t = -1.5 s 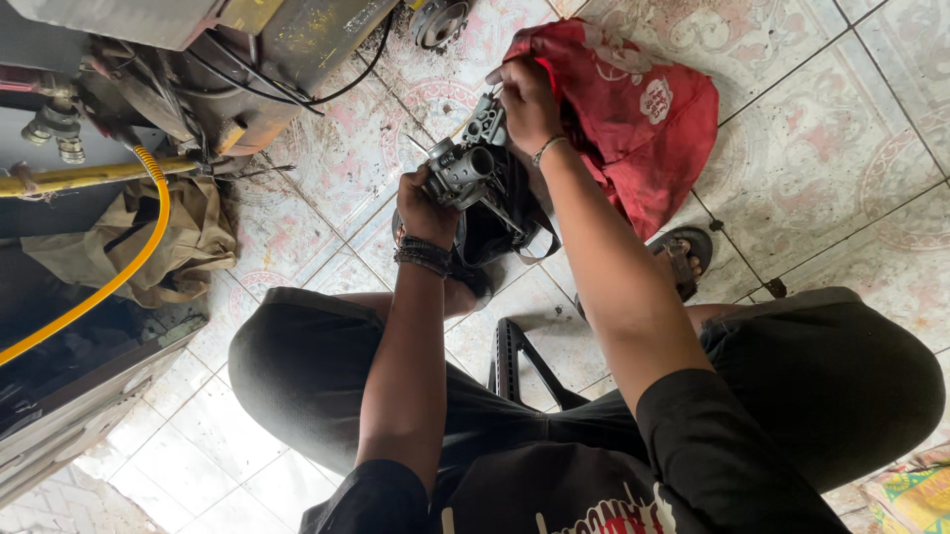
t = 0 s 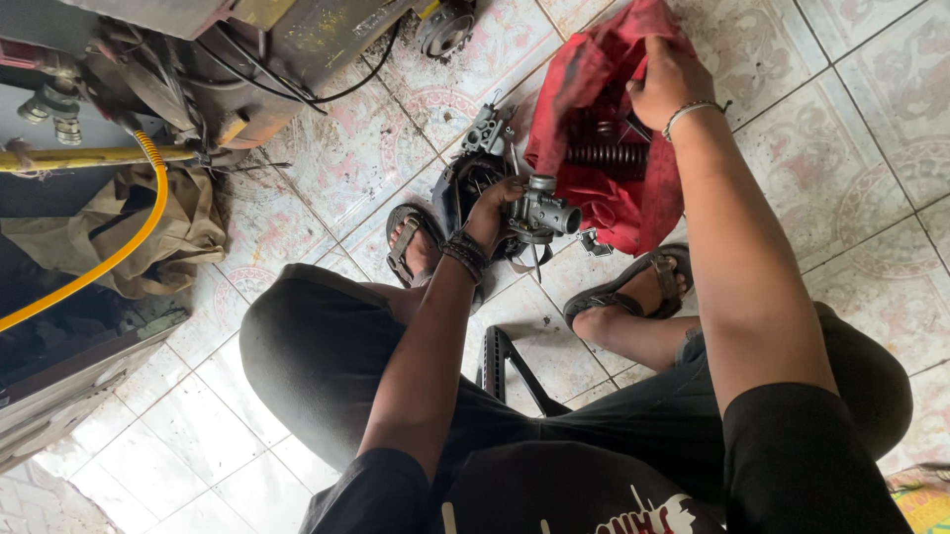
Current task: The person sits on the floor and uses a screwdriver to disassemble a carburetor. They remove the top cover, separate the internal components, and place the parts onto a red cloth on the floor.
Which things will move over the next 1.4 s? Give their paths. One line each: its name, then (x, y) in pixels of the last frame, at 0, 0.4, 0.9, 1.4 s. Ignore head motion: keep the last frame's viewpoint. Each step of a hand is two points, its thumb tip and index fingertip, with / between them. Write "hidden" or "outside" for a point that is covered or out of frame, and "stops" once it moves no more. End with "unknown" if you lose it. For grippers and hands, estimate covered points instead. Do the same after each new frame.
left hand: (517, 191)/(538, 177) (519, 193)/(538, 179) (506, 198)/(519, 188) (515, 200)/(529, 185)
right hand: (633, 84)/(646, 58) (642, 100)/(660, 102) (612, 84)/(615, 83) (612, 72)/(620, 75)

